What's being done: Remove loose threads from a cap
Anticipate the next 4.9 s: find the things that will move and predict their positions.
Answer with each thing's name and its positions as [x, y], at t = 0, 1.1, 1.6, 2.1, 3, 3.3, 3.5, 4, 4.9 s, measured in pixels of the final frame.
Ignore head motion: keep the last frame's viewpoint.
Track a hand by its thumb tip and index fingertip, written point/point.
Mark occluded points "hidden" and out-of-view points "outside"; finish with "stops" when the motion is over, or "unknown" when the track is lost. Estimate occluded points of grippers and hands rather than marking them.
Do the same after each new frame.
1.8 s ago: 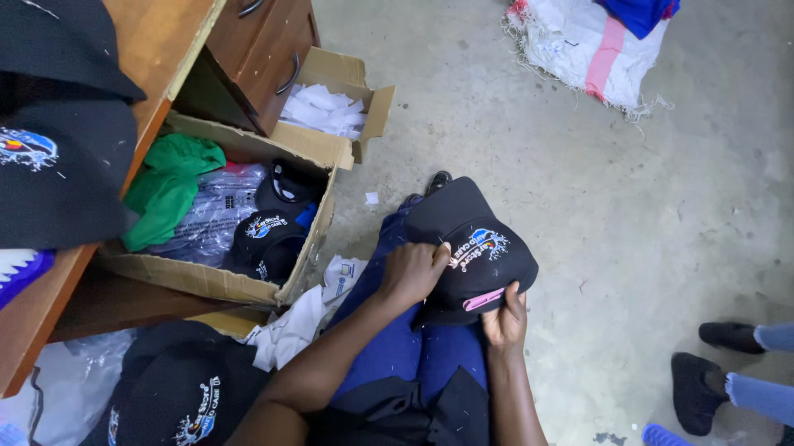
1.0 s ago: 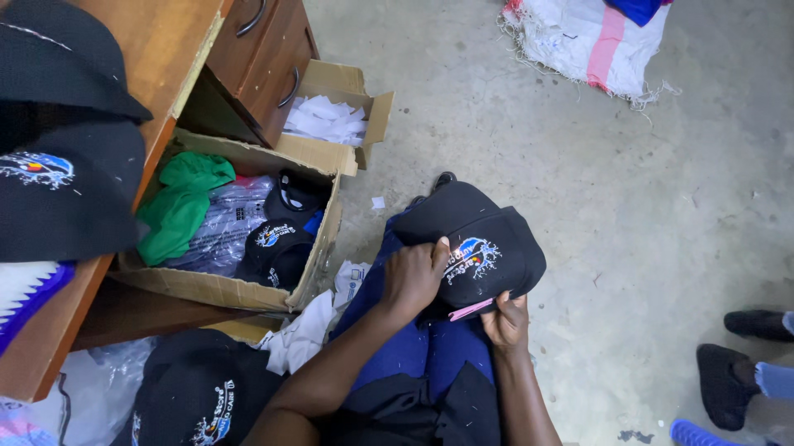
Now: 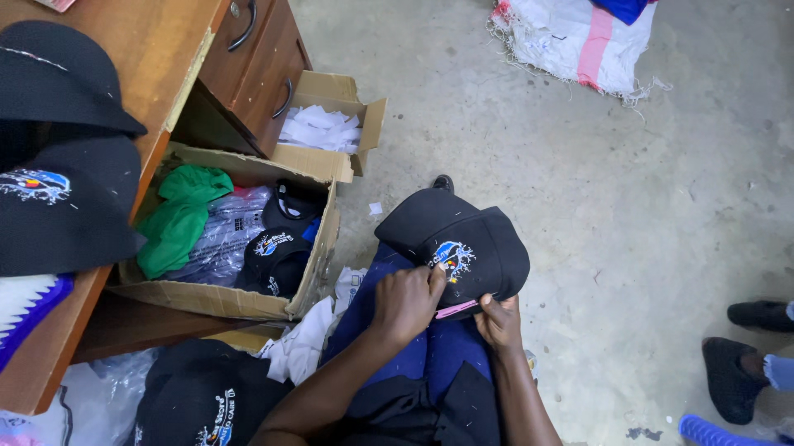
black cap with embroidered logo: [459, 250] [438, 241] [457, 242] [460, 244] [451, 248] [448, 244] [453, 242] [445, 247] [396, 254]
pink thread snips: [458, 307] [463, 304] [484, 285] [465, 304] [483, 294] [481, 293] [483, 294] [478, 294] [509, 270]
purple lighter: hidden [476, 250] [481, 311] [430, 244] [400, 275] [441, 298] [408, 286] [385, 278] [318, 289]
left hand: [440, 272]/[428, 297] [501, 273]/[498, 267] [481, 307]/[494, 299] [433, 253]/[439, 237] [407, 274]/[416, 250] [430, 306]/[449, 273] [417, 293]/[422, 268] [382, 268]/[397, 251] [338, 285]/[340, 274]
right hand: [483, 298]/[491, 275] [483, 282]/[492, 267] [483, 284]/[492, 270] [480, 286]/[493, 272] [491, 271]/[496, 248] [490, 275]/[498, 248] [496, 275]/[504, 249] [486, 277]/[497, 247] [502, 257]/[510, 249]

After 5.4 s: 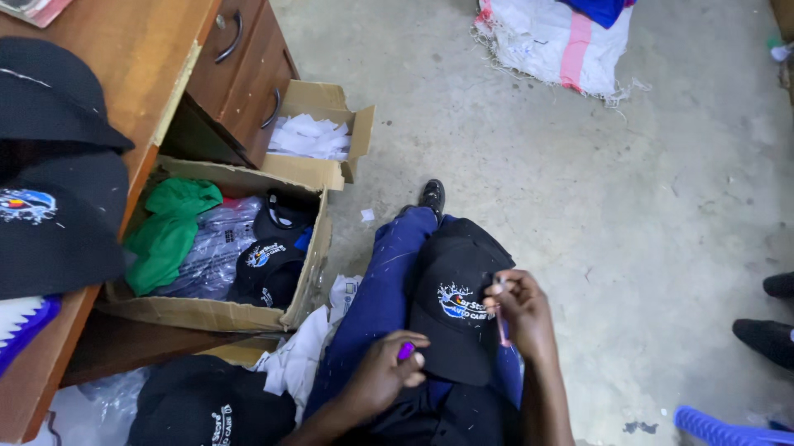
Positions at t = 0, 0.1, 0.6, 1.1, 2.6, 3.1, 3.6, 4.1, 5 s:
black cap with embroidered logo: [455, 306] [450, 307] [462, 285] [462, 285] [455, 290] [454, 290] [451, 291] [453, 291] [466, 296]
pink thread snips: [501, 312] [492, 320] [508, 309] [455, 324] [418, 270] [419, 270] [420, 267] [420, 264] [439, 299]
purple lighter: [406, 352] [398, 352] [406, 373] [413, 392] stops
left hand: [422, 365]/[429, 352] [413, 361]/[408, 363] [427, 418]/[444, 413] [449, 340]/[452, 326] [426, 288]/[438, 275] [428, 289]/[441, 276] [430, 286]/[438, 281] [432, 285]/[442, 272] [444, 294]/[444, 299]
right hand: [498, 294]/[497, 285] [485, 303]/[487, 291] [512, 286]/[513, 278] [474, 309]/[470, 292] [468, 278]/[470, 262] stops

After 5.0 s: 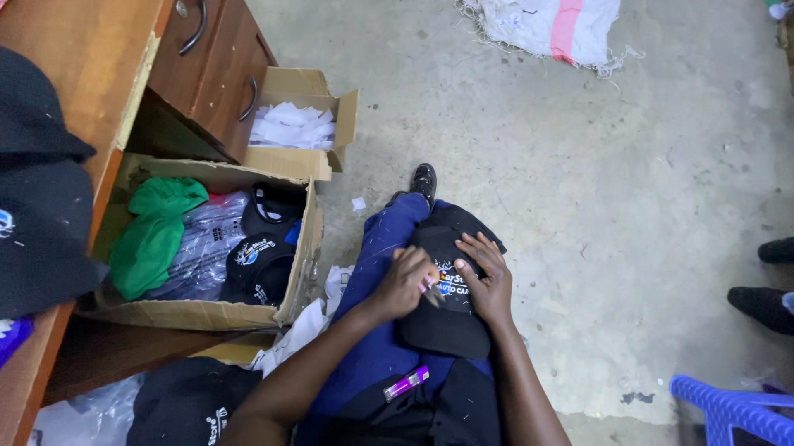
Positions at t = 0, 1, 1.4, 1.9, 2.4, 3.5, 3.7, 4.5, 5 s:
pink thread snips: [428, 289] [407, 261] [409, 262] [407, 261] [407, 261] [411, 264] [418, 268] [410, 274] [415, 274]
left hand: [432, 284]/[433, 288] [416, 278]/[425, 265] [420, 278]/[429, 265] [418, 278]/[428, 264] [419, 277]/[429, 264] [423, 280]/[433, 268] [428, 287]/[438, 273] [418, 293]/[428, 279] [423, 292]/[433, 283]
right hand: [457, 267]/[458, 250] [456, 266]/[458, 250] [457, 265]/[457, 250] [457, 265]/[457, 250] [458, 265]/[458, 249] [478, 257]/[464, 248] stops

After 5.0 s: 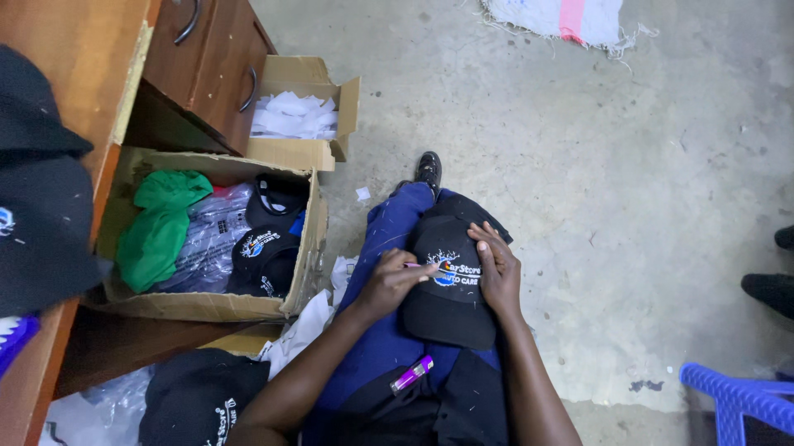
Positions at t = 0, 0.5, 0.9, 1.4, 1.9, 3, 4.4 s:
black cap with embroidered logo: [448, 280] [448, 280] [438, 259] [451, 279] [457, 291] [456, 280] [451, 277]
pink thread snips: [418, 266] [399, 240] [443, 344] [434, 350] [436, 356] [441, 348] [445, 353]
left hand: [426, 284]/[437, 275] [399, 253]/[404, 233] [444, 382]/[466, 329] [438, 334]/[455, 324] [439, 342]/[461, 329] [431, 325]/[458, 320] [446, 331]/[459, 325]
right hand: [482, 248]/[470, 239] [483, 249]/[470, 240] [439, 301]/[422, 276] [440, 235]/[429, 221] [417, 275]/[408, 265] [435, 237]/[416, 236] [475, 301]/[458, 278]

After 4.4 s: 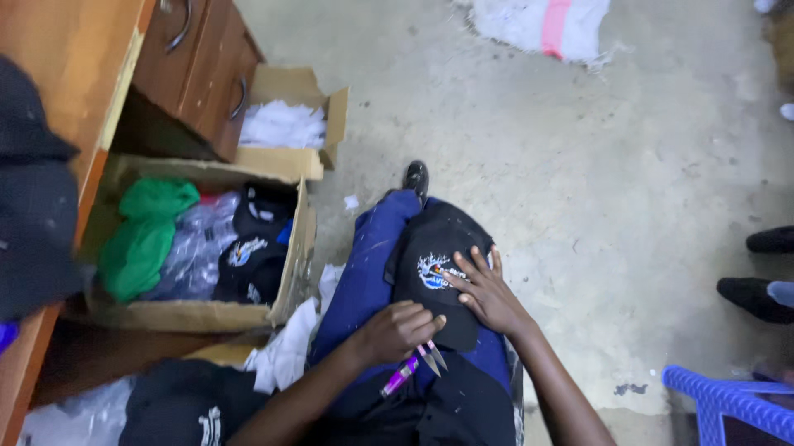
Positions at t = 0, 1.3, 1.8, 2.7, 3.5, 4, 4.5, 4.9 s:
black cap with embroidered logo: [435, 279] [442, 283] [440, 276] [201, 237] stops
black cap with embroidered logo: [469, 227] hidden hidden [435, 252] [423, 243] [426, 261] [426, 270] [436, 265]
pink thread snips: [431, 354] [431, 346] [431, 343] [423, 312] [440, 319] [390, 273] [390, 267] [390, 263]
left hand: [431, 333]/[444, 326] [425, 327]/[441, 324] [429, 324]/[444, 318] [416, 316]/[431, 291] [426, 306]/[441, 286] [398, 272]/[419, 260] [361, 253]/[369, 235] [381, 266]/[385, 240]
right hand: [460, 303]/[443, 281] [463, 212]/[445, 182] [455, 231]/[437, 227] [469, 286]/[466, 269] [452, 319]/[437, 290] [480, 303]/[456, 279] [492, 356]/[489, 368] [457, 303]/[442, 285]

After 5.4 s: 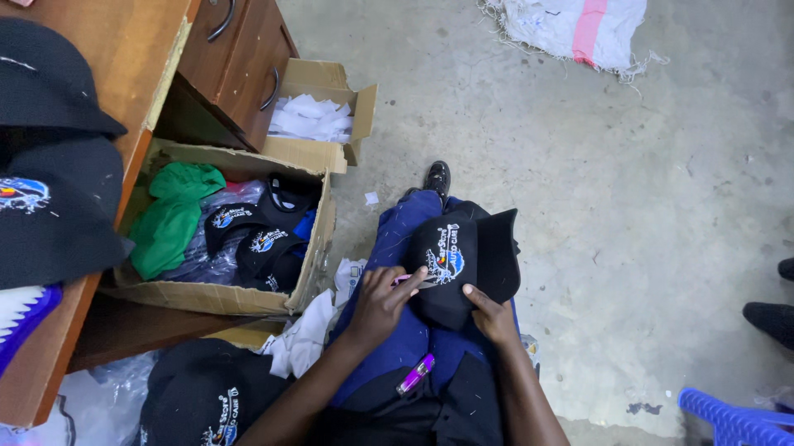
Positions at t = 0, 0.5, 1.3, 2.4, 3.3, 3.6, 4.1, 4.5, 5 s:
pink thread snips: [409, 279] [418, 282] [419, 275] [423, 278] [425, 279] [418, 280] [422, 277] stops
left hand: [417, 298]/[428, 278] [422, 300]/[436, 287] [423, 291]/[437, 273] [421, 292]/[441, 283] [429, 298]/[445, 284] [420, 294]/[437, 283] [422, 293]/[440, 278] [420, 295]/[436, 278] [425, 292]/[442, 283]

